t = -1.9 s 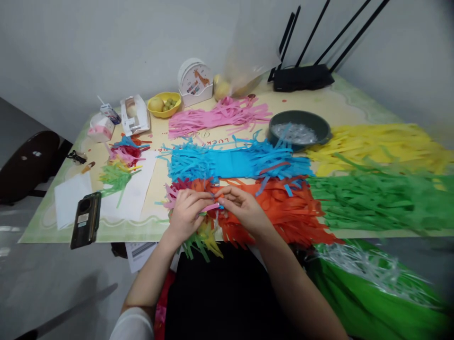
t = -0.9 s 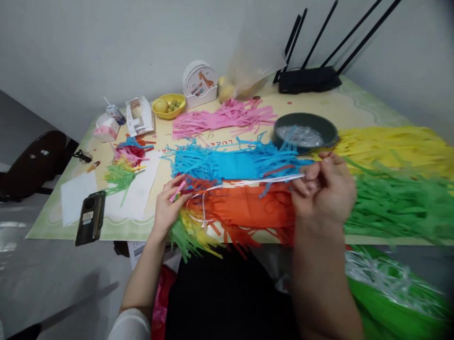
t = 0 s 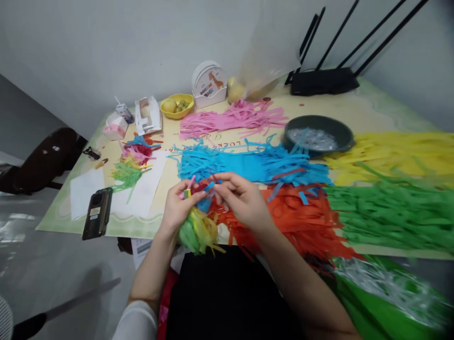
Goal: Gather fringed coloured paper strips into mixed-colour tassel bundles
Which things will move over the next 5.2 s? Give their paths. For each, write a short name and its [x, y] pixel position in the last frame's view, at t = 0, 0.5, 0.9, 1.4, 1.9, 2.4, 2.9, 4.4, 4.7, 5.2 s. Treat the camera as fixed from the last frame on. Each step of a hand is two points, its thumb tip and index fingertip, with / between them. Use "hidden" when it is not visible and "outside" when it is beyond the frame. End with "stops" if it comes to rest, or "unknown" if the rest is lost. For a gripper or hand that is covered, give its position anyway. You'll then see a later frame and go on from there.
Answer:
mixed-colour paper tassel bundle: [198, 217] [203, 223] [204, 221] [208, 222] [209, 222] [209, 226] [201, 219] [210, 223] stops
needle with white ribbon: [214, 184] [219, 193] [221, 200] [223, 202] [221, 198] [225, 201] [289, 181] [221, 200] stops
left hand: [206, 192]/[197, 191] [212, 199]/[214, 201] [208, 196]/[204, 188] [210, 197]/[207, 191] [216, 200]/[217, 195] [220, 207]/[224, 204] [208, 195]/[209, 195] [210, 197]/[211, 192] [210, 199]/[211, 193] [210, 207]/[218, 200]
right hand: [217, 186]/[213, 183] [218, 192]/[213, 195] [223, 204]/[218, 203] [223, 206]/[221, 208] [222, 204]/[218, 192] [223, 202]/[218, 193] [284, 174]/[285, 178] [223, 205]/[222, 211] [222, 205]/[224, 211] [222, 203]/[223, 203]

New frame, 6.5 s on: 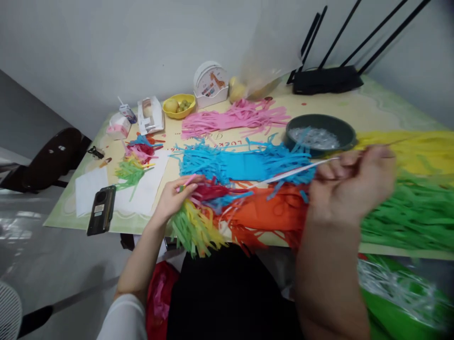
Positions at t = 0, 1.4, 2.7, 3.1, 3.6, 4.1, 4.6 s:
mixed-colour paper tassel bundle: [199, 213] [209, 215] [214, 209] [211, 211] [209, 217] [212, 215] [216, 213]
needle with white ribbon: [316, 165] [229, 188] [226, 197] [285, 177] [222, 189] [221, 195] [224, 196]
left hand: [199, 185]/[203, 182] [216, 192]/[213, 187] [212, 204]/[221, 201] [211, 197]/[213, 189] [216, 200]/[225, 209] [205, 194]/[211, 193] [206, 201]/[214, 194]
right hand: [357, 146]/[359, 159] [226, 194]/[225, 187] [223, 199]/[221, 190] [278, 171]/[279, 175] [221, 190]/[215, 191] [221, 203]/[217, 205] [220, 201]/[220, 180]

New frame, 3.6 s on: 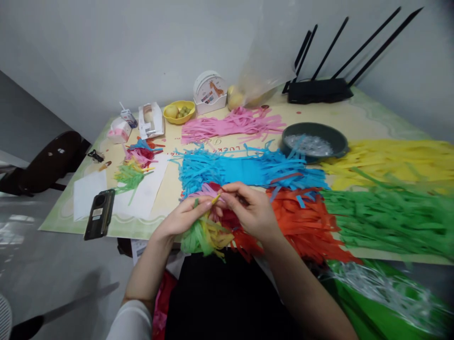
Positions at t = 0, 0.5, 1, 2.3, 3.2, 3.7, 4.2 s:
mixed-colour paper tassel bundle: [209, 221] [212, 218] [216, 216] [211, 219] [212, 211] [213, 211] [216, 215]
needle with white ribbon: [223, 193] [222, 199] [225, 200] [213, 187] [223, 194] stops
left hand: [217, 204]/[225, 213] [206, 198]/[212, 197] [207, 205]/[215, 198] [220, 195]/[223, 199] [209, 194]/[209, 187] [209, 194]/[208, 187] [211, 198]/[215, 193]
right hand: [221, 194]/[216, 195] [222, 207]/[218, 209] [221, 205]/[220, 185] [217, 188]/[211, 187] [226, 200]/[221, 204] [226, 200]/[223, 205] [221, 198]/[224, 195]

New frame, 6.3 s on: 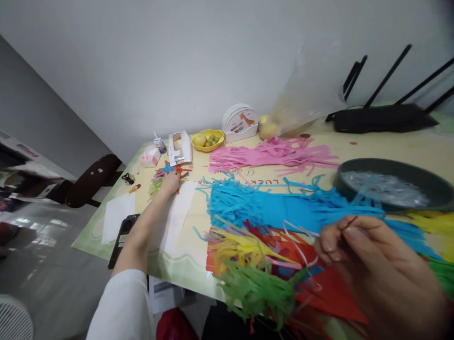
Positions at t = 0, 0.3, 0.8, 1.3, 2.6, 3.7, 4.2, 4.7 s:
mixed-colour paper tassel bundle: [255, 272] [255, 272] [255, 272] [255, 272] [255, 272] [261, 279] [273, 274] [312, 315]
mixed-colour paper tassel bundle: [167, 176] [170, 173] [180, 184] [264, 328] outside [255, 293] [261, 277] outside
needle with white ribbon: [343, 230] [336, 226] [307, 232] [275, 223] [275, 248] [383, 208] hidden hidden
left hand: [179, 180]/[181, 176] [181, 177]/[185, 174] [185, 170]/[186, 170] [266, 239]/[249, 230] [261, 255]/[252, 232] [233, 233]/[248, 234] [248, 224]/[275, 217] [289, 242]/[289, 244]
right hand: [334, 228]/[340, 232] [331, 227]/[334, 232] [308, 232]/[300, 229] [276, 224]/[267, 220] [284, 259]/[278, 265] [428, 179]/[442, 194] unknown

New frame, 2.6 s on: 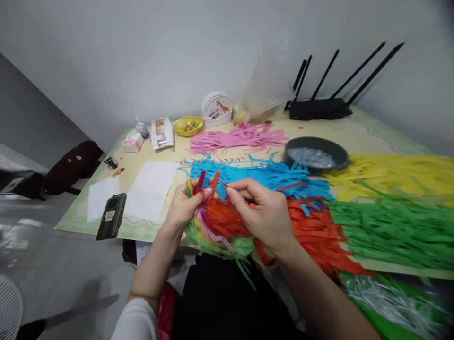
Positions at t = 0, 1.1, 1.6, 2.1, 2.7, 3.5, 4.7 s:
mixed-colour paper tassel bundle: [233, 240] [225, 227] [229, 213] [244, 222] [284, 245] [243, 216] [273, 227]
mixed-colour paper tassel bundle: [207, 215] [207, 207] [211, 196] [227, 200] [232, 222] [195, 205] [221, 215]
needle with white ribbon: [225, 185] [287, 154] [354, 102] [334, 70] [297, 14] [244, 176] [238, 171]
left hand: [216, 191]/[214, 184] [204, 191]/[214, 192] [213, 181]/[232, 174] [236, 183]/[236, 186] [257, 205]/[247, 197] [211, 188]/[201, 188] [225, 192]/[226, 190]
right hand: [229, 190]/[227, 196] [304, 131]/[312, 141] [366, 81]/[365, 86] unknown

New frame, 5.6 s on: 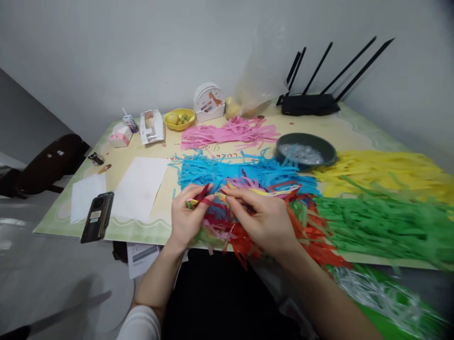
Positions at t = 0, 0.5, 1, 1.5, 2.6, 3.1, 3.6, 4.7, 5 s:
mixed-colour paper tassel bundle: [266, 208] [266, 208] [260, 214] hidden [252, 243] stops
mixed-colour paper tassel bundle: [211, 217] [217, 226] [213, 216] [204, 214] [201, 205] [205, 210] [202, 201] [206, 223] [203, 214]
needle with white ribbon: [223, 193] [229, 199] [316, 156] hidden [225, 163] [216, 183] [216, 189] [216, 175] [215, 191]
left hand: [214, 196]/[215, 188] [216, 206]/[227, 203] [206, 200]/[208, 200] [211, 185]/[214, 184] [209, 175]/[208, 171] [208, 183]/[210, 178] [214, 195]/[218, 194] [210, 194]/[217, 195] [203, 187]/[204, 179]
right hand: [228, 200]/[218, 194] [223, 201]/[222, 198] [291, 160]/[282, 161] unknown

